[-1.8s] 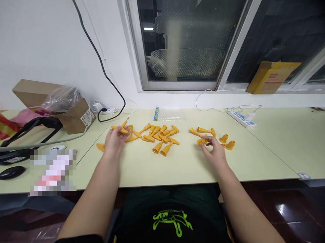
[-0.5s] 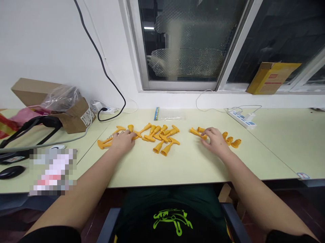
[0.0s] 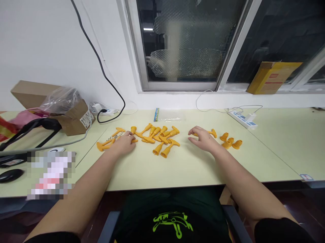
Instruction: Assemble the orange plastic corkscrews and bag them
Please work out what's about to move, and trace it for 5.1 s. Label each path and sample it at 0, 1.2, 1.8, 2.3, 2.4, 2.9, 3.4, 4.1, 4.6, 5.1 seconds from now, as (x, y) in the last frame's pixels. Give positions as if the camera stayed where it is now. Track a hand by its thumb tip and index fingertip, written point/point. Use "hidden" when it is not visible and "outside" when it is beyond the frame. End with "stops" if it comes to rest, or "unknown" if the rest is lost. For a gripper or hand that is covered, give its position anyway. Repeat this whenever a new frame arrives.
orange T-handle corkscrew: (133, 140) (169, 135) (166, 133) (164, 132) (166, 134) (164, 133) (146, 125) (130, 148) (127, 144) (127, 144)
orange plastic corkscrew sheath: (134, 130) (182, 135) (179, 133) (180, 132) (181, 131) (180, 133) (189, 129) (225, 143) stops
left hand: (134, 143)/(136, 141) (165, 139)/(171, 129) (165, 131)/(162, 127) (165, 135)/(165, 131) (166, 136)/(166, 132) (163, 132)/(164, 130) (148, 123)/(144, 126) (127, 153)/(130, 149) (128, 146)/(131, 141) (141, 134)/(144, 132)
right hand: (190, 138)/(189, 136) (182, 131)/(185, 134) (181, 133)/(182, 133) (181, 133)/(182, 131) (183, 131)/(183, 130) (180, 135)/(181, 132) (187, 131)/(194, 132) (217, 149)/(219, 146) (218, 142)/(218, 136) (187, 137)/(186, 135)

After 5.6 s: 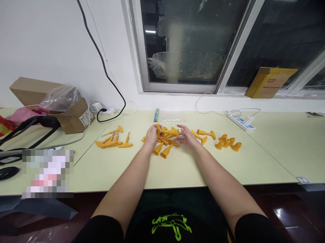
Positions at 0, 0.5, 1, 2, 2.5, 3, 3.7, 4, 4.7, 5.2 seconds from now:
orange T-handle corkscrew: (159, 131) (169, 135) (166, 135) (162, 134) (140, 127) (134, 133) stops
orange plastic corkscrew sheath: (172, 133) (183, 135) (179, 135) (182, 135) (197, 128) (212, 134) (215, 140) stops
orange T-handle corkscrew: (204, 140) (204, 140) (204, 140) (204, 140) (204, 140) (204, 140) (201, 139) (191, 130) (171, 141) (170, 140)
orange plastic corkscrew sheath: (193, 133) (193, 133) (193, 133) (193, 133) (193, 133) (193, 133) (191, 136) (194, 132) (182, 139) (182, 139)
orange T-handle corkscrew: (173, 144) (173, 144) (173, 144) (173, 144) (173, 144) (173, 144) (173, 144) (183, 150) (186, 152) (186, 152)
orange plastic corkscrew sheath: (166, 153) (166, 153) (166, 153) (166, 153) (166, 153) (166, 153) (166, 153) (170, 153) (173, 154) (173, 154)
orange corkscrew with sheath: (159, 146) (159, 146) (159, 146) (159, 146) (159, 146) (159, 146) (159, 146) (169, 146) stops
left hand: (159, 126)/(161, 126) (166, 139)/(171, 133) (168, 138)/(164, 130) (161, 130)/(164, 131) (142, 128)/(139, 126) (133, 132)/(130, 129) (160, 141)/(159, 135) (168, 139)/(168, 135) (165, 141)/(174, 137) (171, 138)/(170, 134)
right hand: (180, 129)/(177, 126) (182, 132)/(184, 136) (182, 134)/(182, 137) (179, 138)/(182, 135) (194, 130)/(196, 126) (210, 135)/(213, 135) (191, 140)/(190, 133) (188, 133)/(191, 131) (180, 132)/(182, 137) (180, 135)/(184, 137)

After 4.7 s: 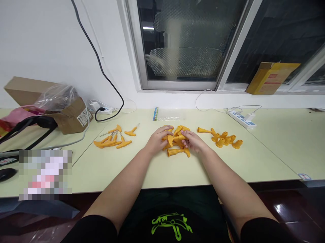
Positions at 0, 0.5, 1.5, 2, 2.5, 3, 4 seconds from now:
orange T-handle corkscrew: (171, 140) (169, 138) (167, 135) (166, 136) (147, 126) (139, 132) (135, 134)
orange plastic corkscrew sheath: (181, 137) (181, 138) (182, 135) (183, 135) (197, 128) (207, 135) (207, 136)
left hand: (165, 139)/(173, 136) (170, 136)/(170, 132) (164, 136)/(167, 127) (168, 134)/(167, 130) (147, 125)/(144, 122) (141, 135)/(140, 132) (153, 131)/(156, 125)
right hand: (180, 131)/(182, 136) (180, 133)/(184, 135) (181, 133)/(185, 133) (180, 134)/(184, 133) (193, 129)/(193, 125) (207, 134)/(206, 131) (188, 136)/(187, 133)

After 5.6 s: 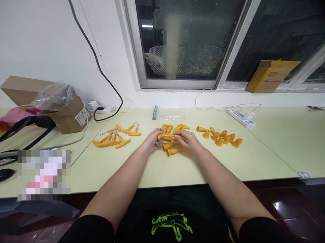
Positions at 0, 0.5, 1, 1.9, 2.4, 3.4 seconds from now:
orange T-handle corkscrew: (162, 137) (146, 127) (146, 131) (142, 130) stops
orange plastic corkscrew sheath: (176, 138) (198, 130) (199, 128) hidden hidden hidden
orange T-handle corkscrew: (185, 127) (185, 127) (185, 127) (185, 117) (172, 134) (148, 126)
orange plastic corkscrew sheath: hidden (177, 134) (177, 134) (191, 127) (187, 134) (189, 129)
left hand: (166, 131)/(163, 131) (149, 126)/(145, 127) (148, 133)/(146, 130) (157, 133)/(160, 127) (174, 140)/(177, 131) (148, 123)/(146, 125)
right hand: (175, 138)/(173, 136) (194, 131)/(196, 130) (195, 130)/(195, 127) (189, 128)/(193, 126) (185, 131)/(188, 134) (188, 132)/(191, 132)

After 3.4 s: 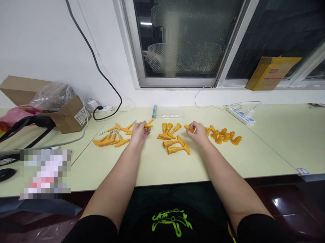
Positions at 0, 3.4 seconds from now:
orange T-handle corkscrew: (148, 125) (143, 130)
orange plastic corkscrew sheath: (189, 127) (194, 137)
left hand: (147, 121)/(145, 124) (167, 139)/(169, 133)

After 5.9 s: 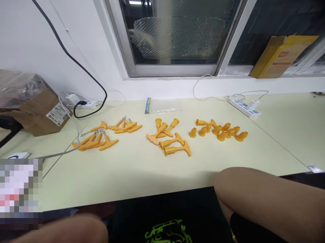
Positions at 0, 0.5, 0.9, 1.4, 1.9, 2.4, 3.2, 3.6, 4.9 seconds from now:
orange T-handle corkscrew: (186, 148) (186, 148) (186, 148) (184, 149) (171, 122) (158, 127) (126, 121) (115, 123) (109, 127)
orange plastic corkscrew sheath: (170, 151) (170, 151) (170, 151) (170, 152) (187, 122) (178, 129) (195, 125) (194, 126) hidden
orange corkscrew with sheath: (158, 134) (158, 134) (158, 134) (160, 132) hidden hidden (159, 134) (159, 134) (168, 126)

